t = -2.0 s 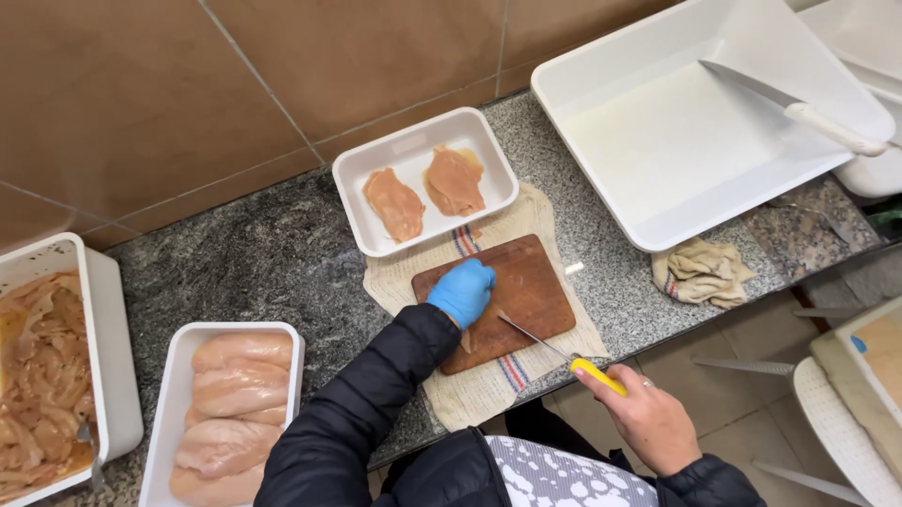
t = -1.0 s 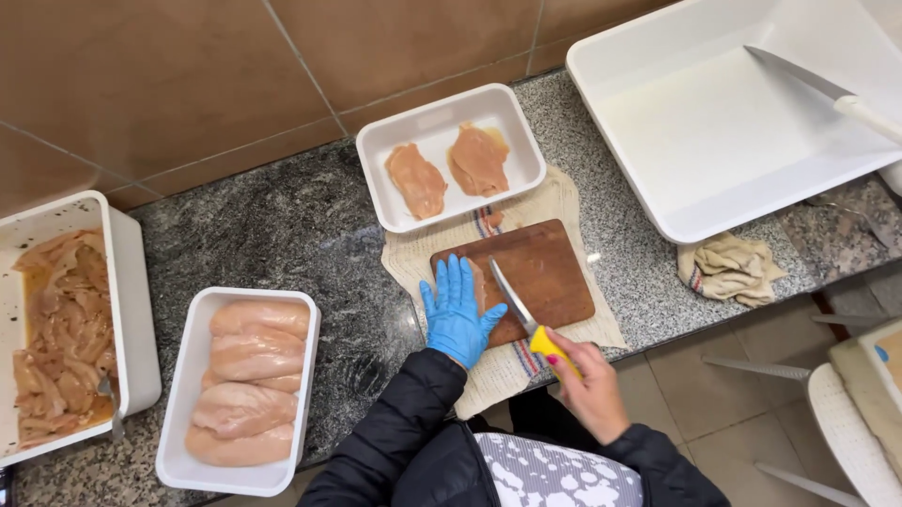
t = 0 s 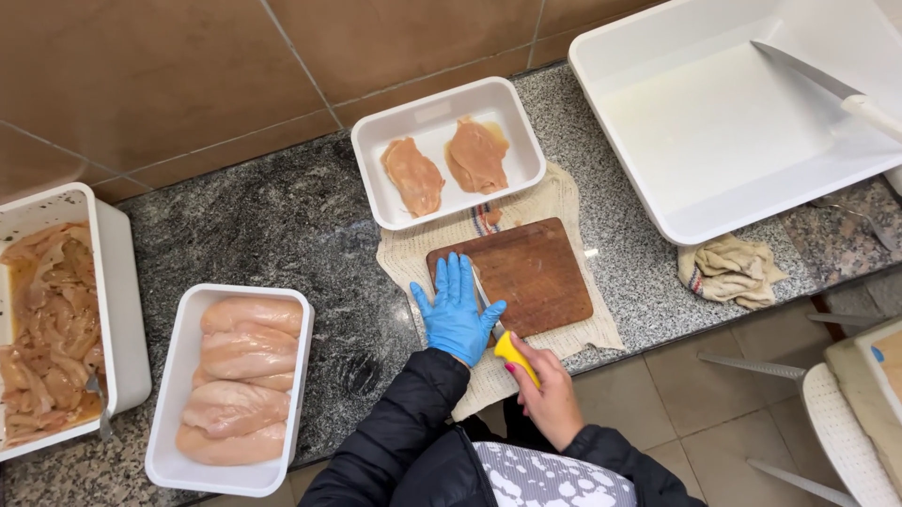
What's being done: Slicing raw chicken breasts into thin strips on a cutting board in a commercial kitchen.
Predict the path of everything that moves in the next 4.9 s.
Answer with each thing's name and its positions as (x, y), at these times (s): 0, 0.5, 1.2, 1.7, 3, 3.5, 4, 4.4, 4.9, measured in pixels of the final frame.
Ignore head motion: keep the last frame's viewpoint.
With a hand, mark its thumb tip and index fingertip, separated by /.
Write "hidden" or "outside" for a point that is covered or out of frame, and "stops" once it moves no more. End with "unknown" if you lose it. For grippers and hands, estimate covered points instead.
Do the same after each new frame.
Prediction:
yellow-handled knife: (503, 342) (512, 360) (522, 387) (553, 419) (515, 358) (567, 409) (567, 384) (583, 381) (608, 351)
small thin chicken piece: (475, 292) (477, 286) (478, 300) (478, 310) (471, 302) (468, 302) (470, 300) (467, 295) (477, 308)
left hand: (505, 305)/(462, 258) (508, 300)/(462, 252) (488, 274)/(469, 237) (456, 297)/(485, 296) (445, 296)/(451, 295) (458, 299)/(444, 292) (481, 309)/(464, 258) (477, 311)/(437, 241) (486, 291)/(479, 281)
right hand: (511, 368)/(509, 336) (522, 388)/(520, 358) (534, 411)/(531, 382) (569, 445)/(564, 413) (529, 381)/(525, 349) (585, 435)/(579, 398) (583, 412)/(576, 376) (600, 407)/(593, 372) (626, 379)/(621, 348)

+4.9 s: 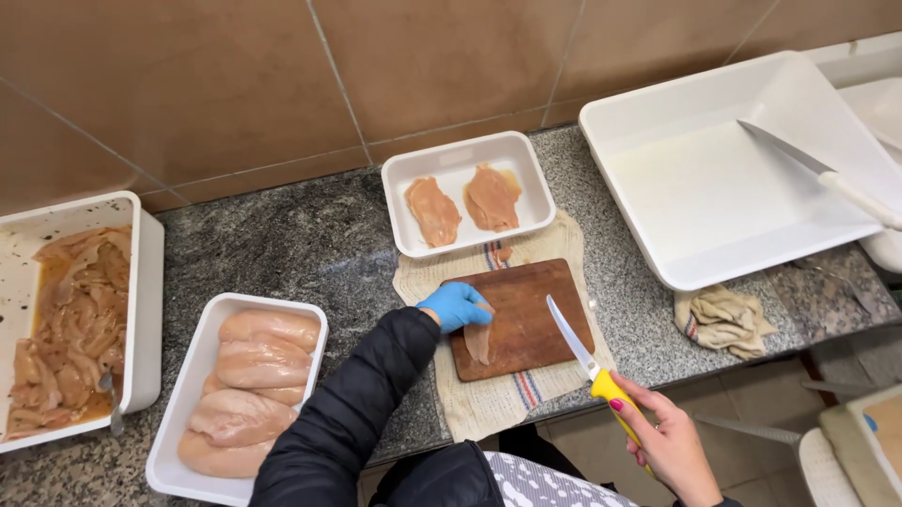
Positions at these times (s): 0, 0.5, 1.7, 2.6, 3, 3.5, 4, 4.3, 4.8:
yellow-handled knife: (599, 379) (628, 359) (569, 324) outside outside outside outside outside outside
small thin chicken piece: (478, 332) (492, 191) (491, 180) hidden hidden hidden hidden hidden hidden
left hand: (487, 317)/(481, 308) (487, 172)/(489, 171) (437, 248)/(450, 234) outside outside outside outside outside outside
right hand: (616, 406)/(612, 378) (642, 381)/(639, 356) (555, 371)/(570, 338) outside outside outside outside outside outside

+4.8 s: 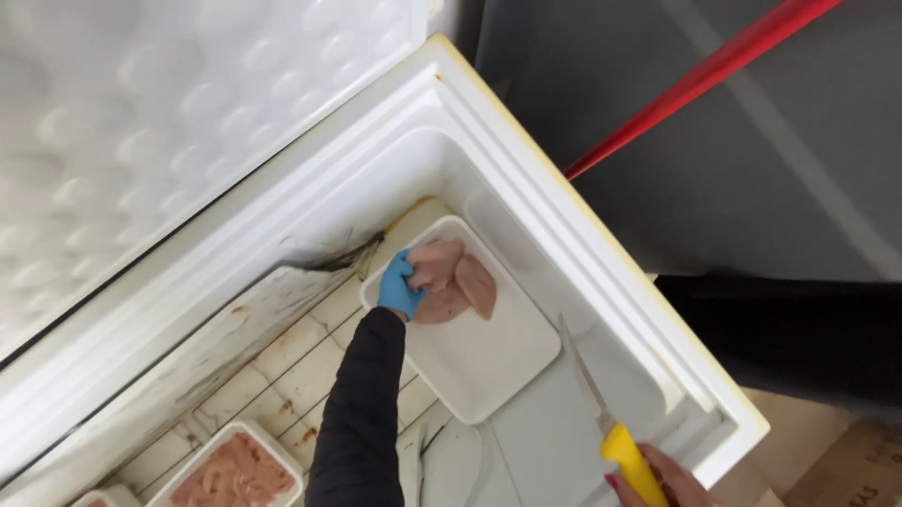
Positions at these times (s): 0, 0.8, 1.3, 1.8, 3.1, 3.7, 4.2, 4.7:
yellow-handled knife: (615, 438) (582, 382) (583, 421) (602, 447) (680, 497) outside outside outside
plump raw chicken breast: (443, 303) (443, 303) (427, 267) (409, 253) outside hidden outside outside
darker raw chicken breast: (431, 262) (442, 330) (466, 336) (466, 336) (466, 336) hidden hidden hidden
left hand: (436, 247)/(443, 245) (449, 315)/(445, 315) (463, 312)/(465, 306) (450, 291)/(449, 280) (511, 326)/(534, 291) outside outside outside
right hand: (615, 474)/(638, 441) (579, 415)/(602, 388) (580, 451)/(608, 423) (593, 474)/(608, 446) outside outside outside outside

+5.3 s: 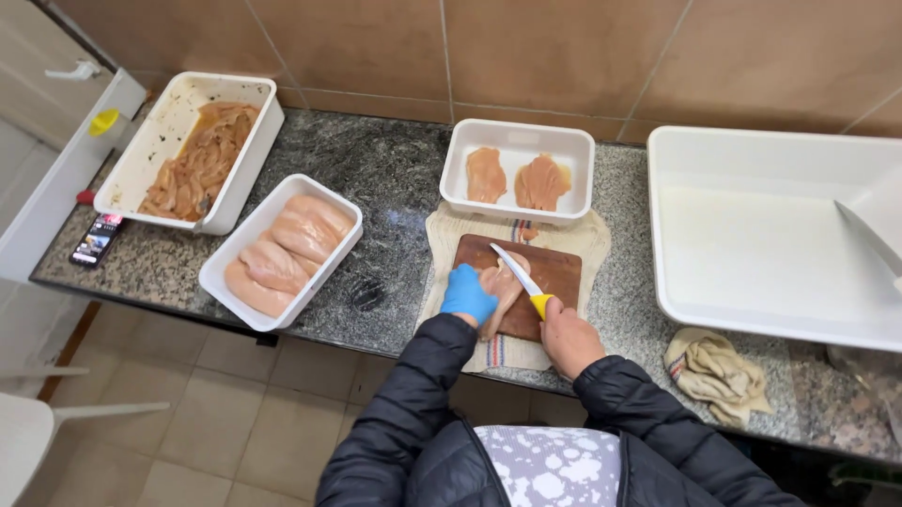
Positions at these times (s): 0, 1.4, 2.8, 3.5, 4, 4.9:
yellow-handled knife: (537, 299) (519, 284) (604, 361) (643, 365) (605, 346) (581, 303)
plump raw chicken breast: (500, 292) (495, 304) (505, 298) (513, 304) (531, 304) (539, 295)
left hand: (496, 287)/(474, 278) (481, 284)/(473, 282) (495, 277)/(490, 253) (534, 304)/(547, 287) (521, 295)/(520, 279) (541, 353)/(559, 294)
right hand: (541, 324)/(555, 314) (532, 287)/(545, 291) (612, 372)/(608, 379) (657, 377)/(647, 380) (615, 372)/(620, 354) (592, 317)/(594, 306)

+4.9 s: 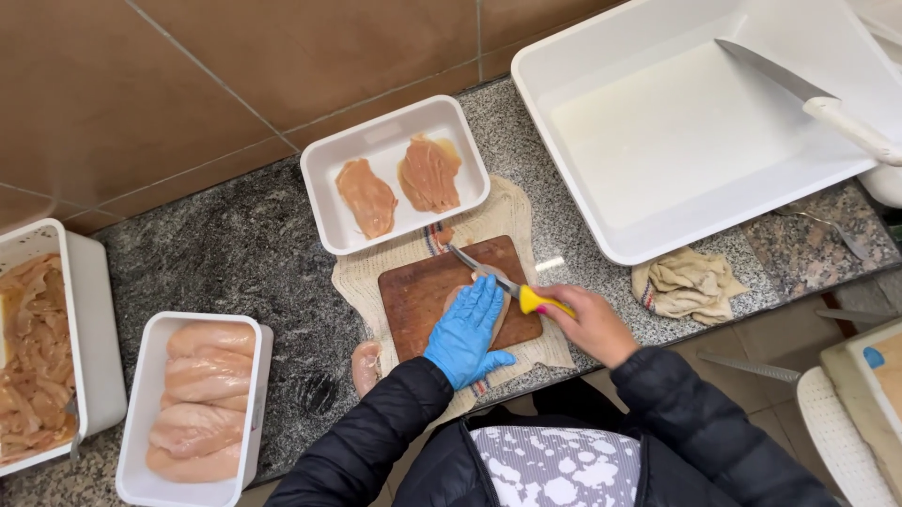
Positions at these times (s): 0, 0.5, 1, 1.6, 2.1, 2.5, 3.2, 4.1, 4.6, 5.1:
yellow-handled knife: (524, 296) (540, 328) (530, 337) (509, 350) (513, 371) (509, 386) (587, 431) (640, 322) (633, 298) (645, 281)
left hand: (511, 362)/(497, 292) (513, 362)/(502, 288) (513, 346)/(506, 283) (508, 338)/(507, 283) (511, 334)/(509, 280) (516, 332)/(511, 281) (471, 300)/(475, 280) (488, 332)/(479, 327) (415, 178)/(423, 164) (424, 135)/(410, 123)
right hand: (543, 307)/(539, 290) (557, 340)/(553, 323) (546, 349)/(540, 338) (527, 360)/(523, 349) (529, 382)/(522, 370) (521, 393)/(514, 379) (610, 442)/(598, 427) (667, 347)/(656, 321) (660, 320)/(647, 293) (668, 303)/(658, 277)

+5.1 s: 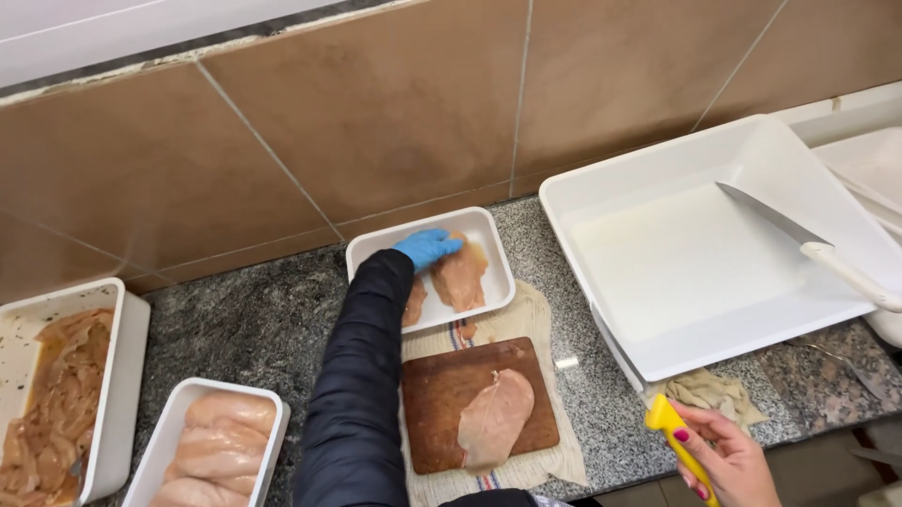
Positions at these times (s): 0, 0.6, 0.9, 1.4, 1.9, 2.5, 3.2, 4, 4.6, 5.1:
yellow-handled knife: (658, 410) (624, 437) (599, 448) (594, 437) (616, 443) (589, 446) (551, 407) (547, 445) (539, 459) (525, 467)
plump raw chicken breast: (495, 418) (501, 415) (503, 416) (501, 418) (472, 438) (507, 404) (506, 404) (510, 401) stops
left hand: (458, 244)/(447, 232) (505, 410)/(512, 387) (529, 398)/(506, 333) (527, 413)/(511, 388) (503, 417)/(501, 400) (522, 432)/(515, 374) (536, 456)/(526, 388) (538, 436)/(529, 376) (535, 429)/(533, 378) (537, 427)/(534, 376)
right hand: (682, 436)/(671, 408) (649, 474)/(642, 435) (622, 479)/(617, 445) (610, 465)/(607, 433) (635, 473)/(632, 440) (612, 474)/(605, 443) (569, 429)/(566, 404) (566, 467)/(563, 439) (560, 488)/(552, 466) (542, 491)/(538, 469)

